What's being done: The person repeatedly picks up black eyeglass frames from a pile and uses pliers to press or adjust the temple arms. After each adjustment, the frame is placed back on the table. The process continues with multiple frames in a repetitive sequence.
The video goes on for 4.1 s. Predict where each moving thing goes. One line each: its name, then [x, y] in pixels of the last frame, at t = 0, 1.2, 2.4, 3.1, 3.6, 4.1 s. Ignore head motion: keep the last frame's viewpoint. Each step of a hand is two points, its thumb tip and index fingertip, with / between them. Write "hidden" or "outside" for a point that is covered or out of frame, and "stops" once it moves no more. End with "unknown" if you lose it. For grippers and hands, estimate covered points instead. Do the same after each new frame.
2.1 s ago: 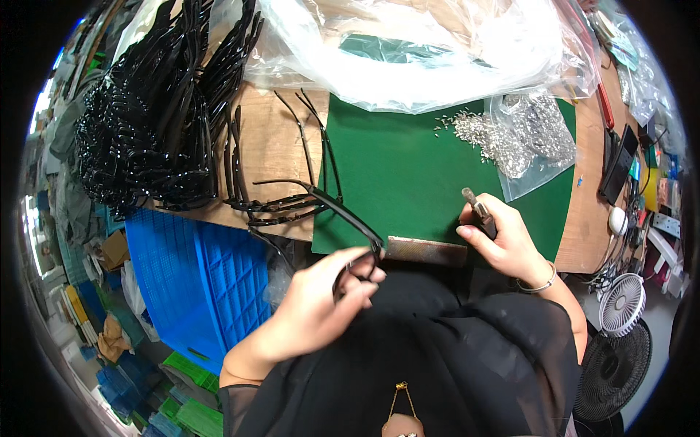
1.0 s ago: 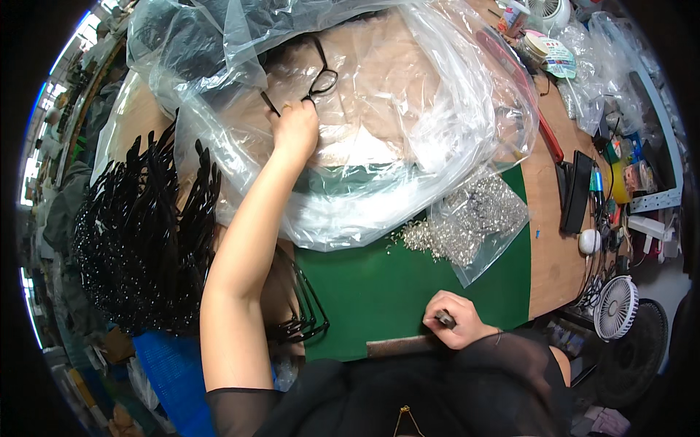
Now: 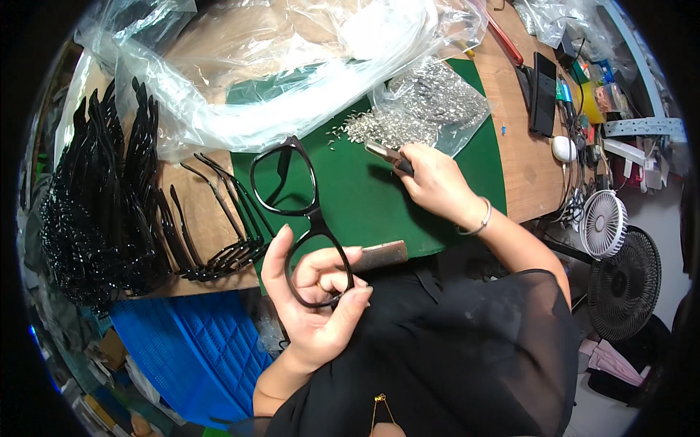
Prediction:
metal pliers with dark handles: [393, 158] [431, 193] [382, 177] [419, 195] [409, 206] [396, 268]
black eyeglass frame: [314, 216] [358, 171] [298, 191] [338, 177] [321, 187] [325, 197]
left hand: [364, 290]/[277, 224] [400, 234]/[337, 168] [369, 276]/[271, 209] [399, 245]/[325, 191] [390, 252]/[314, 200] [378, 280]/[302, 201]
right hand: [402, 171]/[404, 162] [398, 226]/[401, 221] [394, 184]/[397, 174] [393, 234]/[394, 227] [382, 247]/[384, 239] [399, 292]/[395, 269]

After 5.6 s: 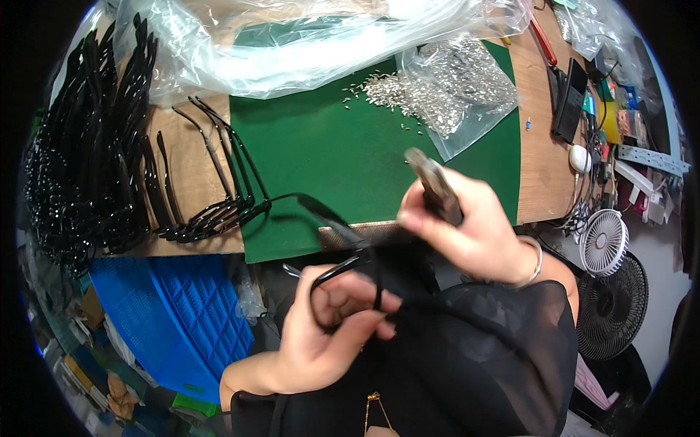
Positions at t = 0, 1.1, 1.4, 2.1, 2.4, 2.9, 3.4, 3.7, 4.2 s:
metal pliers with dark handles: [435, 187] [432, 213] [403, 264] [381, 269] [405, 207] [401, 189] [394, 166] [418, 145] [395, 152]
black eyeglass frame: [350, 262] [363, 268] [338, 279] [336, 285] [298, 245] hidden hidden hidden hidden
small stack of black eyeglass frames: [209, 212] [209, 212] [209, 212] [209, 212] [209, 212] [227, 238] [64, 81] [74, 101] [74, 99]
left hand: [370, 313]/[362, 274] [388, 311]/[370, 248] [359, 328]/[353, 278] [355, 312]/[357, 288] [315, 271]/[311, 239] [256, 262]/[245, 247] [50, 118]/[64, 88] [61, 135]/[72, 111] [56, 135]/[72, 101]
right hand: [404, 219]/[416, 211] [380, 263]/[381, 230] [400, 281]/[392, 257] [381, 271]/[388, 251] [394, 239]/[397, 210] [387, 214]/[393, 201] [384, 195]/[389, 185] [396, 161]/[402, 162] [381, 176]/[391, 170]

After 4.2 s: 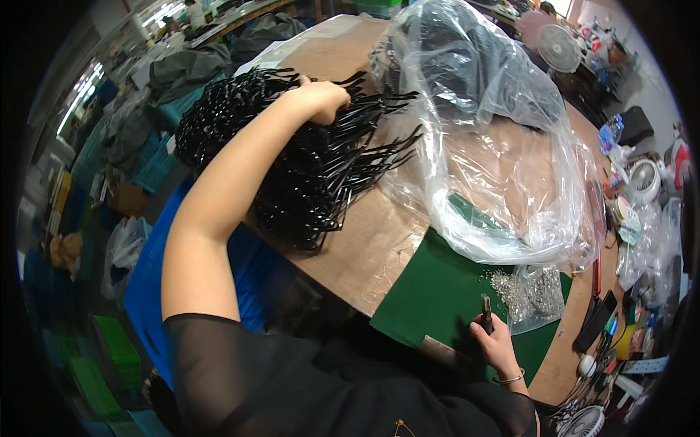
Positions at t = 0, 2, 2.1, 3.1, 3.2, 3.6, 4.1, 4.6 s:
metal pliers with dark handles: [487, 316] [583, 238] [585, 236] [614, 138] [626, 186] [526, 346] [486, 332] [500, 322]
large clear plastic bag: [492, 133] [515, 150] [517, 148] [535, 150] [537, 150] [507, 220] stops
black eyeglass frame: hidden hidden hidden hidden hidden hidden [580, 169] [461, 290]
left hand: [320, 112]/[342, 108] [496, 243]/[499, 217] [495, 243]/[499, 215] [450, 46]/[445, 53] [483, 49]/[464, 37] [567, 134]/[565, 124] [584, 140]/[591, 143] [451, 342]/[442, 271]
right hand: [473, 325]/[477, 325] [586, 248]/[590, 237] [583, 242]/[589, 230] [606, 140]/[604, 144] [612, 178]/[608, 179] [516, 343]/[518, 332] [483, 341]/[487, 329] [498, 334]/[508, 321]

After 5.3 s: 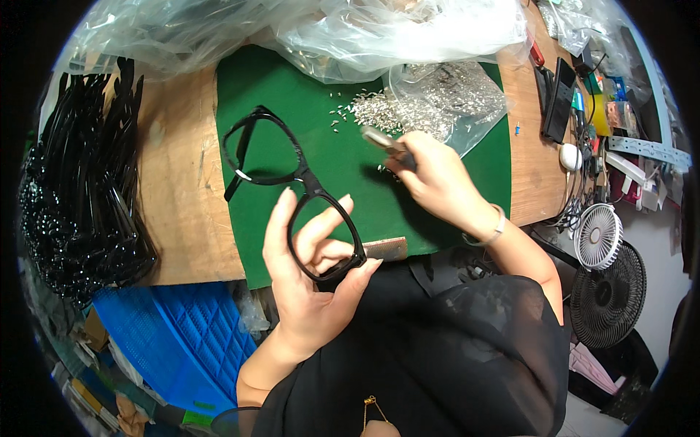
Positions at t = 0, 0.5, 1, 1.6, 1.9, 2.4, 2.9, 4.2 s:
metal pliers with dark handles: [394, 150] [418, 211] [413, 213] [398, 225] [398, 226] [386, 276] [380, 261] [412, 235]
black eyeglass frame: [307, 181] [311, 179] [318, 179] [313, 179] [312, 185] [300, 193] [325, 186] [344, 273]
left hand: [371, 264]/[280, 189] [381, 254]/[293, 200] [384, 260]/[297, 196] [372, 266]/[286, 198] [372, 280]/[282, 199] [367, 295]/[264, 199] [360, 283]/[293, 189] [372, 301]/[344, 257]
right hand: [394, 168]/[400, 157] [378, 251]/[385, 240] [378, 256]/[373, 240] [366, 263]/[367, 256] [373, 276]/[368, 269] [383, 307]/[390, 278] [388, 284]/[401, 262] [362, 260]/[369, 252]

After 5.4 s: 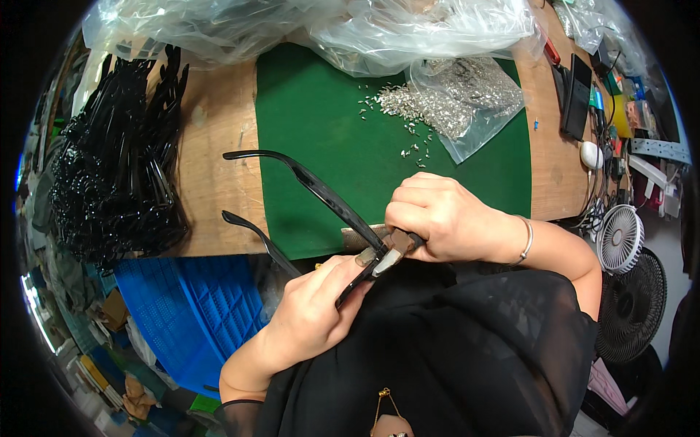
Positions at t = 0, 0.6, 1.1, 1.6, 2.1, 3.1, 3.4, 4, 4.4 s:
metal pliers with dark handles: [398, 247] [395, 202] [430, 177] hidden hidden [428, 153] [428, 152] [476, 169] [456, 172]
black eyeglass frame: [352, 262] [247, 190] hidden hidden hidden [246, 182] stops
black eyeglass frame: hidden hidden hidden hidden hidden [332, 127] [362, 126] [389, 124] [376, 125]
left hand: [363, 285]/[372, 256] [266, 202]/[268, 177] unknown
right hand: [392, 242]/[406, 227] [394, 218]/[399, 199] [429, 194]/[440, 188] [470, 167]/[465, 163] [460, 178]/[463, 181] [439, 165]/[442, 156] [436, 163]/[441, 157] [434, 195]/[434, 193] [425, 215]/[419, 210]

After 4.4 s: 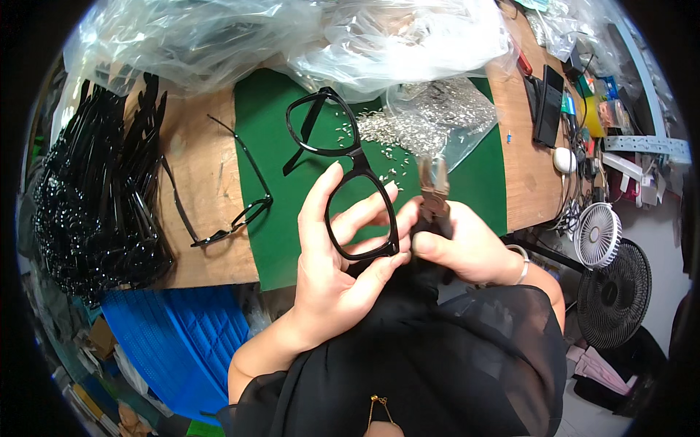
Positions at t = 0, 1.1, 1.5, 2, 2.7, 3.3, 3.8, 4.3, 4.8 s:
metal pliers with dark handles: [435, 201] [397, 221] [393, 181] [451, 202] [421, 262] [406, 263] [397, 217] [405, 232] [406, 214]
black eyeglass frame: [359, 161] [347, 173] [351, 229] [392, 231] [370, 268] [368, 280] [238, 204] [232, 228] [232, 228]
left hand: [399, 255]/[330, 165] [375, 281]/[302, 174] [367, 306]/[304, 202] [404, 266]/[384, 213] [382, 311]/[383, 263] [374, 300]/[383, 272] [258, 215]/[250, 186] unknown
right hand: [409, 243]/[401, 238] [409, 233]/[412, 195] [410, 188]/[409, 177] [410, 217]/[417, 214] [415, 274]/[414, 255] [405, 263]/[413, 245] [391, 240]/[398, 222] [405, 247]/[408, 230] [414, 226]/[413, 199]

